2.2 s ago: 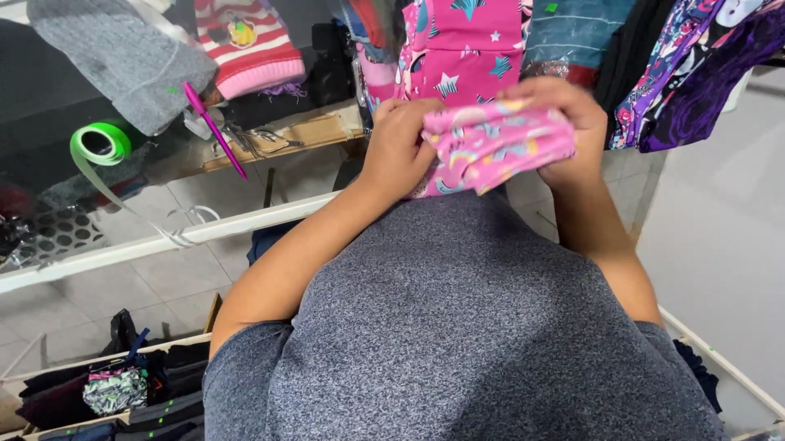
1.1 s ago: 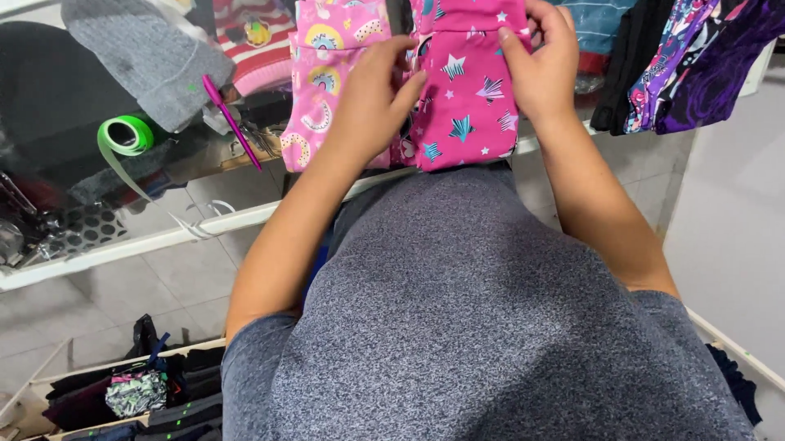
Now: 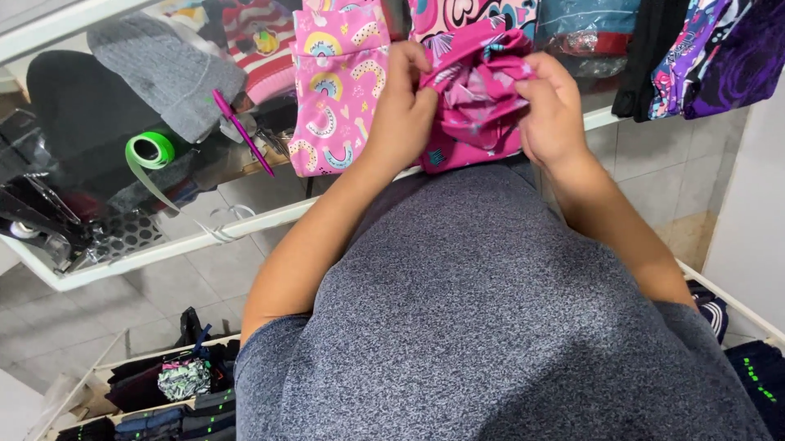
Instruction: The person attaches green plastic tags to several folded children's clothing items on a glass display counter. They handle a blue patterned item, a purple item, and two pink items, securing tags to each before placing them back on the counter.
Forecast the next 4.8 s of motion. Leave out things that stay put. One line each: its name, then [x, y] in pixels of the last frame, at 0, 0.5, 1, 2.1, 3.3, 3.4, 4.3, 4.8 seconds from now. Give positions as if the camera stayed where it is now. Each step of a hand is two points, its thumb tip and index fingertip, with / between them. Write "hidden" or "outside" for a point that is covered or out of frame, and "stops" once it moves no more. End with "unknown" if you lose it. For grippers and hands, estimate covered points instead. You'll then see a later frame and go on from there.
hot pink star-print leggings: [476, 100] [484, 106] [480, 108] [494, 102] [494, 113] [493, 100] [482, 86] [473, 147]
pink heart-print leggings: [466, 17] [466, 17] [466, 17] [466, 17] [466, 17] [466, 17] [466, 17] outside
left hand: [430, 85]/[427, 72] [442, 120]/[453, 91] [454, 109]/[452, 81] [478, 97]/[497, 75] [501, 75]/[511, 45] [495, 59]/[505, 32] [491, 32]/outside outside/[467, 4]
right hand: [518, 82]/[510, 77] [531, 85]/[523, 81] [516, 107]/[504, 99] [521, 99]/[499, 107] [533, 60]/[519, 51] [519, 59]/outside outside [486, 25]/[486, 36]

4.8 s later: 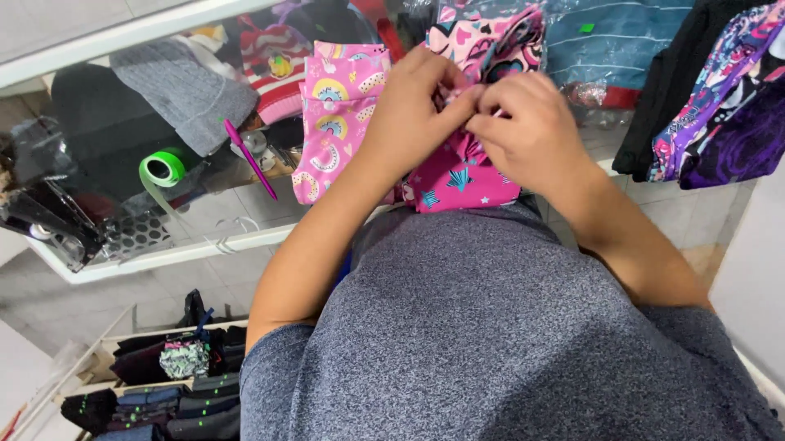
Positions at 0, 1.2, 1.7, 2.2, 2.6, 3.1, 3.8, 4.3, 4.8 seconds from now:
pink heart-print leggings: [488, 55] [483, 163] [475, 182] [461, 184] [464, 189] [479, 189] [475, 206] [473, 196] [485, 224]
left hand: [477, 92]/[460, 94] [445, 151]/[434, 113] [430, 119]/[428, 106] [444, 151]/[438, 112] [418, 149]/[425, 146] [436, 156]/[458, 151] [454, 160]/[436, 171] [453, 148]/[441, 126] [460, 149]/[475, 116]
right hand: [476, 114]/[475, 124] [487, 129]/[485, 122] [519, 142]/[513, 144] [459, 145]/[479, 112] [503, 130]/[499, 124] [526, 126]/[522, 120] [523, 129]/[516, 123] [503, 148]/[494, 145] [467, 193]/[497, 127]

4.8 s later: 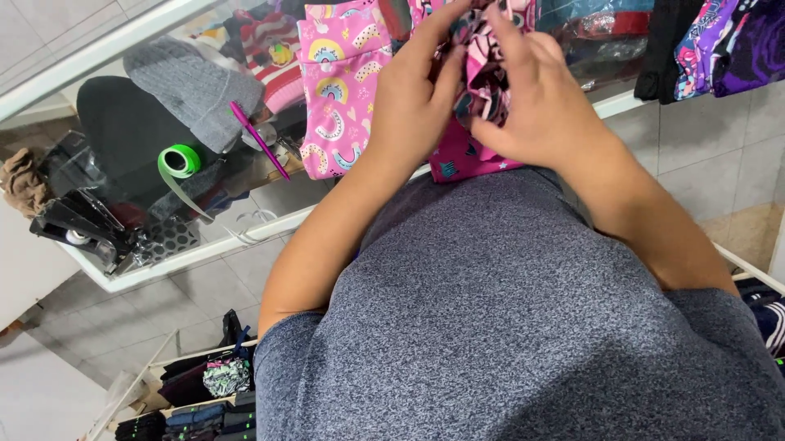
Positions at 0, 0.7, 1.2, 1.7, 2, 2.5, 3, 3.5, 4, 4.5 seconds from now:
hot pink star-print leggings: [466, 157] [466, 157] [466, 157] [466, 157] [466, 157] [486, 123] [474, 153] [405, 175] [319, 141] [301, 149]
pink heart-print leggings: [483, 64] [483, 50] [495, 42] [473, 14] [477, 12] [515, 72] stops
left hand: [456, 50]/[466, 4] [468, 82]/[492, 29] [459, 61]/[473, 58] outside [438, 37]/[451, 13] [466, 102]/[450, 55] [466, 132]/[468, 103] [396, 153]/[367, 109] [335, 130]/[319, 100] [316, 119]/[298, 92]
right hand: [473, 114]/[491, 11] [512, 79]/[486, 51] [536, 19]/[526, 3] unknown

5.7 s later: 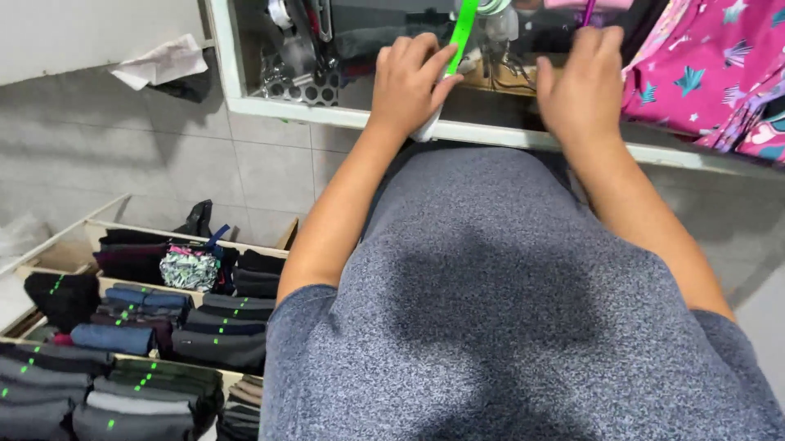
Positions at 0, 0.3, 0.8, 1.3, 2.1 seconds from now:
roll of green tags: [472, 10] [454, 25] [446, 36] [446, 30] [446, 28]
magenta pen: [589, 12] [583, 41] [482, 57] [464, 55] [556, 51]
left hand: [456, 71]/[451, 49] [442, 69]/[434, 42] [447, 90]/[441, 32] [441, 74]/[438, 49] [431, 57]/[432, 46]
right hand: [543, 64]/[575, 48] [571, 60]/[588, 50] [460, 81]/[464, 75] [446, 76]/[449, 79] [546, 48]/[558, 46]

